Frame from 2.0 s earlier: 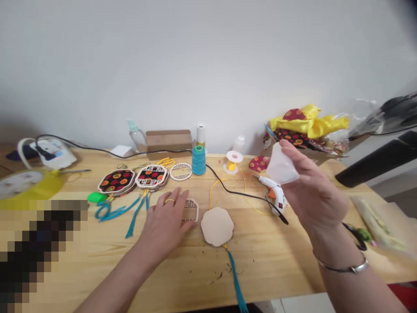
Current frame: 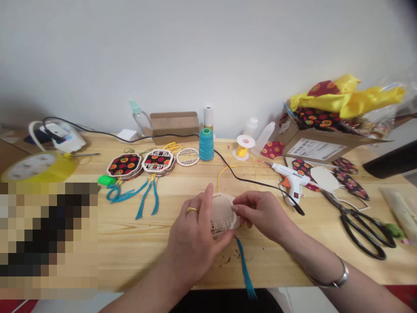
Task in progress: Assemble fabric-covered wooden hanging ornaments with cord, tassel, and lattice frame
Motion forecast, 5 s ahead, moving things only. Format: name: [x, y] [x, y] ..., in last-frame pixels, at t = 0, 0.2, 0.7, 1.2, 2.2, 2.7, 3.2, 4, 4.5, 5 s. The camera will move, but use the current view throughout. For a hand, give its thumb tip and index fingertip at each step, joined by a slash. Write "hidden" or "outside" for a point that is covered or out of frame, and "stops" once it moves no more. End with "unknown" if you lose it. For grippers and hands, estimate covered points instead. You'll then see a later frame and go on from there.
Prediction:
octagonal wooden lattice frame: [222, 216] [224, 210] [228, 210] [228, 211] [227, 212] [227, 212] [228, 212] [210, 180] [191, 186] [192, 186]
left hand: [228, 223]/[214, 185] [230, 228]/[215, 189] [220, 222]/[214, 195] [220, 223]/[216, 197] [218, 223]/[215, 198] [220, 222]/[215, 198] [223, 225]/[215, 198] [189, 238]/[183, 205] [187, 236]/[188, 209] [192, 226]/[199, 209]
right hand: [232, 206]/[231, 209] [236, 201]/[237, 203] [241, 199]/[240, 203] [241, 202]/[239, 205] [241, 203]/[239, 207] [241, 201]/[238, 205] [239, 203]/[240, 207] [228, 189]/[222, 194] [198, 203]/[197, 205] [321, 165]/[315, 166]

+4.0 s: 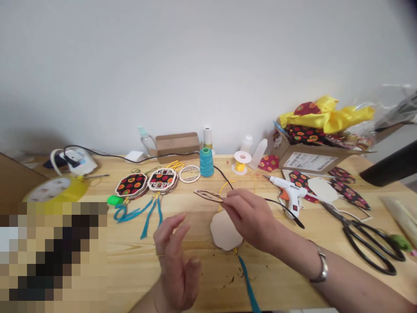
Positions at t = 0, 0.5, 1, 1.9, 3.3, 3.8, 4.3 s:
octagonal wooden lattice frame: [210, 197] [194, 203] stops
black fabric piece with red and gold circles: [299, 180] [299, 180] [299, 180] hidden [300, 178] [312, 171] [241, 240]
white hot glue gun: [291, 191] [291, 191] [291, 191] [291, 194] [281, 194] stops
left hand: [193, 255]/[187, 221] [191, 253]/[191, 226] [196, 243]/[201, 225] [199, 237]/[206, 222] [200, 236]/[208, 221] [203, 236]/[209, 221] [226, 233]/[233, 221]
right hand: [228, 205]/[223, 210] [201, 220]/[200, 222] [314, 177]/[309, 178] [278, 169]/[272, 172] [302, 185]/[299, 188] [320, 163]/[325, 171] [253, 229]/[253, 233]

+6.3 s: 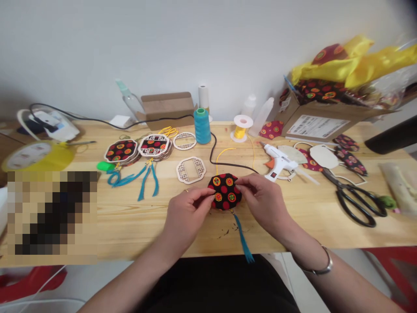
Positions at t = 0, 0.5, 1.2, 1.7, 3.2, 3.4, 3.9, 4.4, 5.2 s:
left hand: [213, 195]/[216, 191] [214, 195]/[217, 191] [214, 197]/[219, 195] [213, 198]/[218, 195] [219, 202]/[223, 189] [218, 202]/[223, 189] [212, 197]/[215, 180] [218, 200]/[222, 179] [214, 206]/[209, 175]
right hand: [240, 185]/[234, 184] [238, 184]/[230, 185] [238, 182]/[230, 184] [237, 183]/[230, 184] [236, 202]/[217, 186] [236, 202]/[218, 188] [245, 202]/[229, 183] [239, 203]/[222, 190] [253, 205]/[237, 180]

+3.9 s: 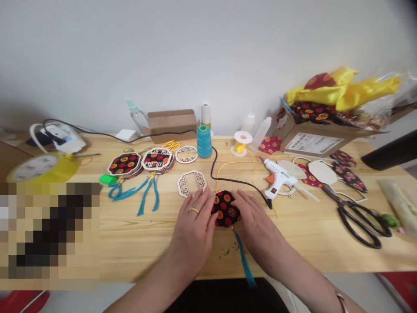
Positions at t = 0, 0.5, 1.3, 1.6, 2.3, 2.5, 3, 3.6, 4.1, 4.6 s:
left hand: [214, 213]/[217, 195] [219, 217]/[224, 194] [215, 223]/[211, 191] [217, 225]/[213, 191] [214, 221]/[213, 189] [214, 221]/[213, 189] [216, 225]/[213, 191] [213, 223]/[213, 191] [216, 217]/[230, 209] [217, 224]/[228, 206]
right hand: [246, 219]/[231, 198] [241, 219]/[224, 205] [255, 222]/[239, 196] [251, 214]/[240, 193] [251, 214]/[245, 192] [251, 212]/[243, 190] [255, 226]/[240, 212] [298, 185]/[293, 185] [258, 169]/[254, 175] [242, 163]/[235, 165]

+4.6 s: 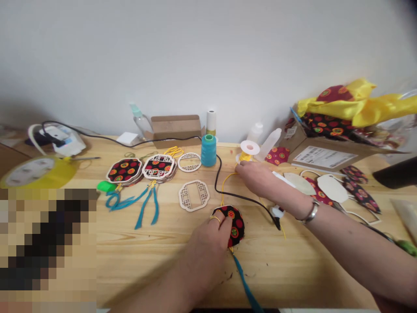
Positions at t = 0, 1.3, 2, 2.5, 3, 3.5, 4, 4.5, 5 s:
left hand: [220, 242]/[232, 222] [222, 222]/[224, 202] [223, 222]/[224, 206] [212, 225]/[207, 205] [207, 246]/[209, 233] [206, 239]/[209, 233] [206, 238]/[209, 234] [209, 237]/[211, 235] [224, 233]/[224, 230]
right hand: [248, 175]/[240, 176] [225, 197]/[222, 200] [250, 227]/[244, 233] [237, 219]/[240, 217] [225, 246]/[223, 229] [221, 247]/[221, 229] [221, 247]/[223, 237] [225, 245]/[222, 233] [229, 245]/[225, 228]

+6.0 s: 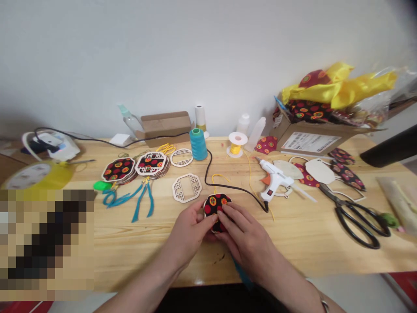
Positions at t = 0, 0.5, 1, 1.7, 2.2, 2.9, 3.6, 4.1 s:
wooden ornament base with yellow cord and teal tassel: [218, 213] [218, 233] [218, 232] [218, 230] [217, 230] [217, 231] [220, 249] [219, 245]
black fabric piece with red and gold circles: [217, 210] [218, 233] [218, 233] [218, 233] [217, 232] [217, 234] [220, 253] [220, 246]
left hand: [224, 213]/[222, 201] [216, 237]/[216, 218] [217, 246]/[212, 204] [220, 234]/[226, 226] [216, 234]/[226, 223] [214, 234]/[225, 220] [215, 253]/[229, 242] [214, 250]/[225, 233]
right hand: [222, 231]/[215, 215] [227, 221]/[223, 221] [230, 224]/[230, 231] [230, 223]/[229, 230] [241, 227]/[239, 219] [238, 229]/[233, 226] [242, 220]/[236, 224] [243, 214]/[244, 218]

